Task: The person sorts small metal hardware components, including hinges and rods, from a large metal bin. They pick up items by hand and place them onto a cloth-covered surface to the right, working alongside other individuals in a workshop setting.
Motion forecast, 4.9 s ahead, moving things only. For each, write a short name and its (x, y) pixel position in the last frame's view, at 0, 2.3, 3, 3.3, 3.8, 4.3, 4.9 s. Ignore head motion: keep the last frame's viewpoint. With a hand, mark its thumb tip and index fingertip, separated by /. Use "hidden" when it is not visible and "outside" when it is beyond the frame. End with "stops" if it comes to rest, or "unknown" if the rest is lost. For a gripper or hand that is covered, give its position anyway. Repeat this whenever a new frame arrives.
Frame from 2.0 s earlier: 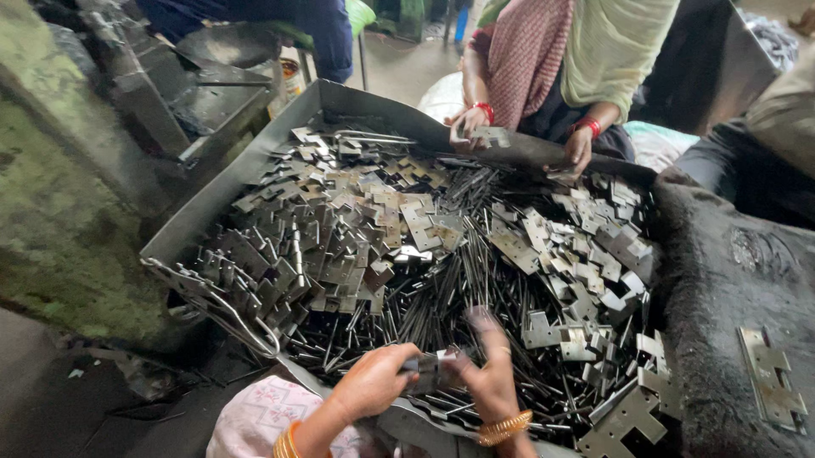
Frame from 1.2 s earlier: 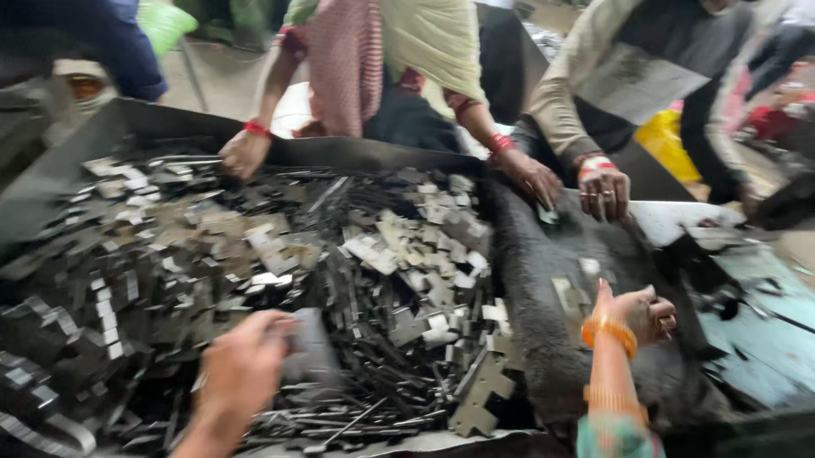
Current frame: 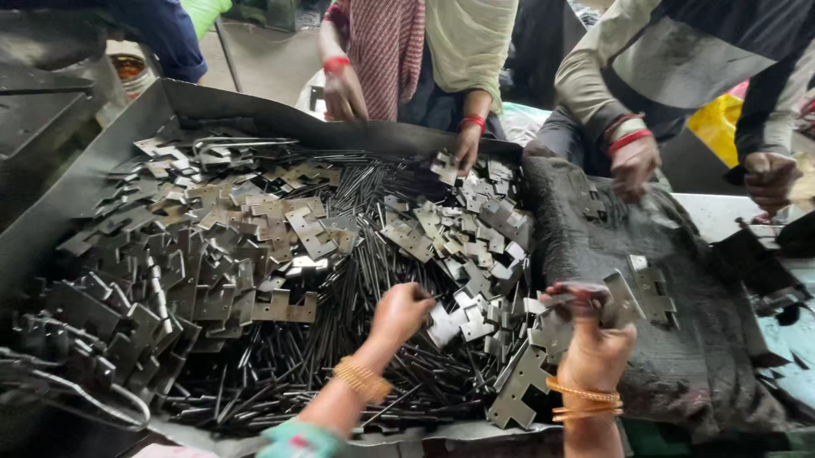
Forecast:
steel butt hinge: (586, 314) (623, 302) (623, 302) (623, 302) (623, 302) (623, 302) hidden
steel butt hinge: hidden (400, 378) (492, 305) (580, 321) (489, 374) (368, 386) (413, 358)
left hand: (430, 301)/(423, 300) (405, 411)/(359, 331) (428, 302)/(415, 307) (454, 273)/(448, 276) (439, 274)/(433, 271) (361, 356)/(348, 331) (236, 314)/(231, 325)
right hand: (583, 292)/(571, 284) (415, 357)/(399, 353) (498, 307)/(501, 306) (600, 302)/(586, 297) (502, 345)/(487, 335) (397, 344)/(365, 344) (434, 364)/(443, 351)

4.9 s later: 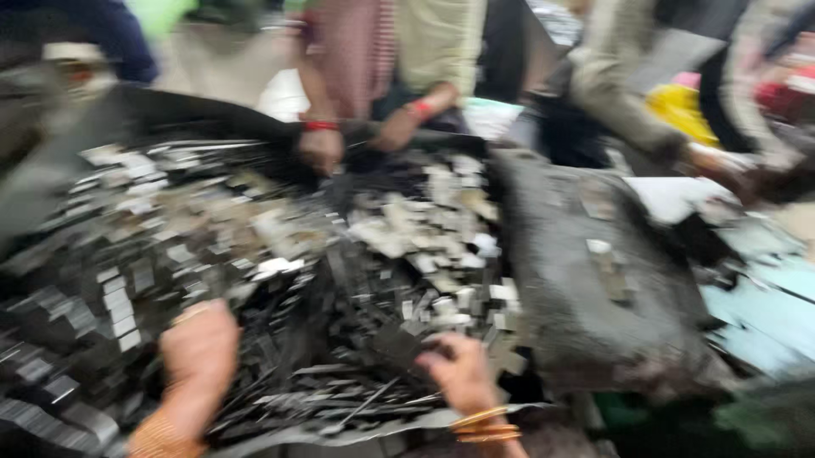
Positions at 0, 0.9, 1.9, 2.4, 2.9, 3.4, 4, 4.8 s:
steel butt hinge: (401, 350) (595, 290) stops
steel butt hinge: hidden (376, 317) (449, 384) (385, 377) (352, 389) (628, 312) (648, 307) (648, 307)
steel butt hinge: hidden hidden hidden hidden hidden (269, 304) (372, 393) (546, 274)
left hand: (225, 315)/(221, 326) (261, 379)/(259, 359) (354, 326)/(352, 318) (373, 339)/(368, 322) (334, 395)/(329, 390) (245, 310)/(244, 305) (359, 438)/(378, 404) (514, 373)/(487, 354)
right hand: (422, 356)/(432, 343) (378, 340)/(383, 339) (450, 360)/(437, 354) (409, 348)/(381, 346) (357, 399)/(361, 361) (624, 327)/(638, 331) (408, 363)/(389, 360) (565, 297)/(570, 290)

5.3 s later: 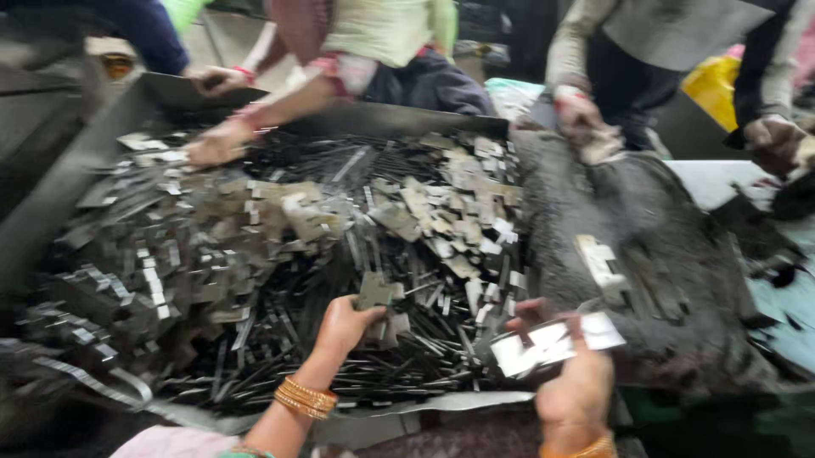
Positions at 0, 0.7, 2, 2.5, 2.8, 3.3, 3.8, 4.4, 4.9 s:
steel butt hinge: (556, 343) (416, 370) (605, 271) (605, 297) (605, 297) (605, 297) hidden hidden hidden
steel butt hinge: hidden hidden hidden (318, 376) (370, 307) (459, 323) (361, 372) (345, 365) (320, 346)
left hand: (386, 313)/(372, 312) (359, 291)/(352, 277) (242, 308)/(242, 311) (326, 356)/(324, 341) (258, 354)/(265, 344) (345, 324)/(322, 297) (236, 340)/(233, 316) (342, 351)/(334, 334) (327, 365)/(325, 356)
right hand: (571, 318)/(543, 310) (420, 348)/(414, 339) (591, 297)/(614, 293) (360, 378)/(348, 350) (376, 294)/(382, 295) (455, 311)/(440, 314) (368, 349)/(362, 337) (392, 341)/(367, 333) (354, 331)/(362, 306)

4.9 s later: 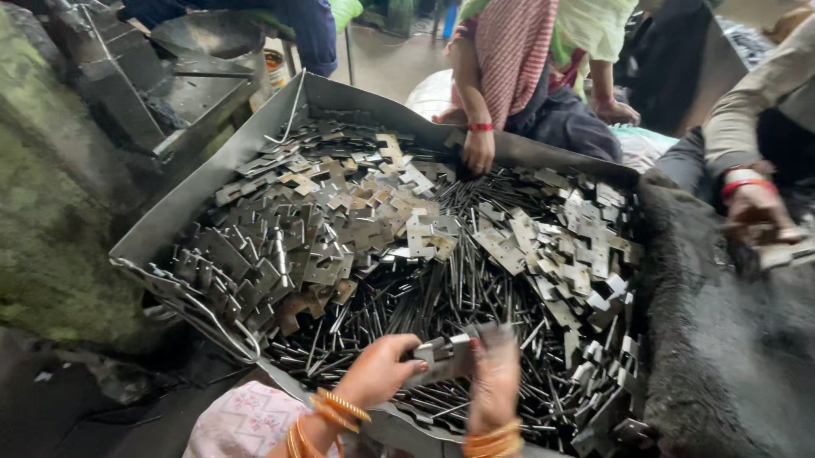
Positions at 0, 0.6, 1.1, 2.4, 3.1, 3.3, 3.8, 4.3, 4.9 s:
steel butt hinge: (446, 356) (662, 382) outside outside outside hidden hidden hidden hidden
steel butt hinge: hidden hidden (515, 353) (492, 366) (479, 365) (464, 363) (684, 361) (786, 400) (786, 400)
steel butt hinge: hidden hidden hidden hidden hidden hidden hidden (464, 357) (482, 284)
left hand: (425, 373)/(422, 363) (386, 255)/(396, 236) (445, 339)/(455, 330) (372, 327)/(370, 309) (454, 388)/(445, 348) (437, 375)/(442, 341) (400, 295)/(400, 295) (440, 342)/(438, 342) (420, 326)/(420, 324)
right hand: (462, 349)/(471, 326) (639, 400)/(649, 391) (504, 374)/(500, 352) (480, 344)/(477, 336) (470, 356)/(466, 341) (479, 353)/(488, 332) (651, 388)/(660, 387) (548, 370)/(537, 360) (481, 296)/(485, 305)

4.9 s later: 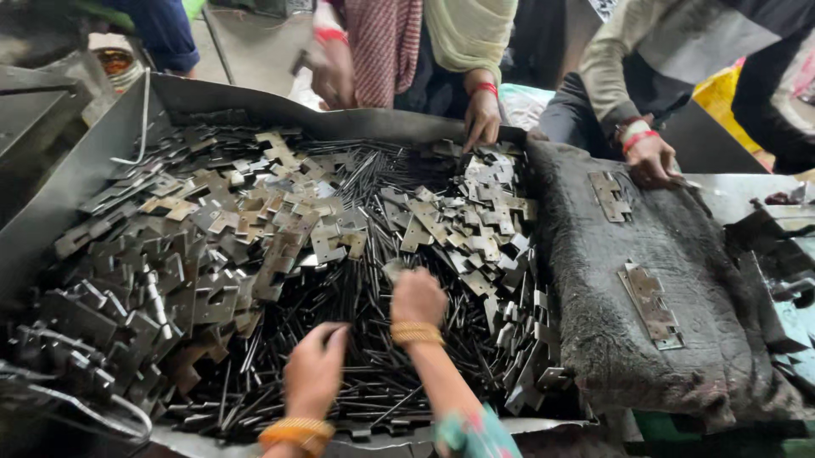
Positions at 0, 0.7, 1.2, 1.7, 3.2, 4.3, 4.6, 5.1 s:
steel butt hinge: (397, 271) (473, 385) (399, 362) (392, 352) (646, 323) hidden hidden hidden
steel butt hinge: hidden hidden hidden hidden (406, 388) (474, 388) (399, 392) (387, 372)
left hand: (344, 330)/(345, 327) (358, 311)/(345, 311) (380, 348)/(381, 333) (378, 378)/(378, 365) (386, 404)/(378, 387) (377, 314)/(371, 315) (379, 383)/(376, 378) (377, 386)/(372, 370)
right hand: (402, 281)/(409, 289) (480, 356)/(465, 352) (439, 327)/(398, 326) (400, 347)/(405, 327) (421, 357)/(405, 352) (469, 365)/(455, 355) (441, 357)/(403, 349) (394, 348)/(396, 329)

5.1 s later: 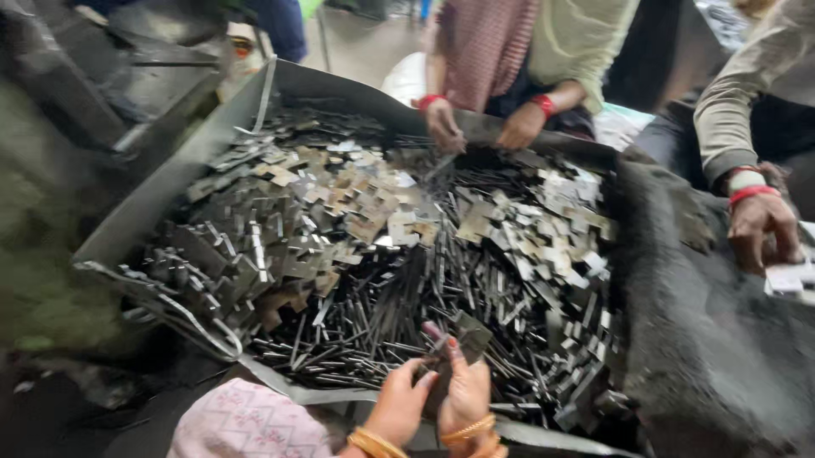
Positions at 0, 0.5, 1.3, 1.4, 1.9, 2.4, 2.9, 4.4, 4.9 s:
steel butt hinge: (456, 350) (590, 356) (735, 343) stops
steel butt hinge: hidden hidden (470, 305) (486, 300) (754, 331) (523, 381) (453, 367) (745, 366) (745, 366)
steel hinge leaf: hidden hidden hidden hidden hidden hidden hidden (486, 334) (640, 301)
left hand: (433, 367)/(429, 353) (342, 267)/(321, 263) (367, 316)/(371, 317) (363, 320)/(368, 317) (599, 347)/(579, 345) (446, 293)/(446, 290) (435, 368)/(427, 345) (396, 345)/(394, 326) (545, 345)/(530, 346)
right hand: (457, 334)/(459, 318) (560, 370)/(568, 356) (468, 328)/(474, 329) (490, 316)/(504, 315) (720, 333)/(742, 328) (528, 355)/(514, 343) (458, 345)/(442, 336) (479, 341)/(480, 349) (640, 329)/(652, 329)

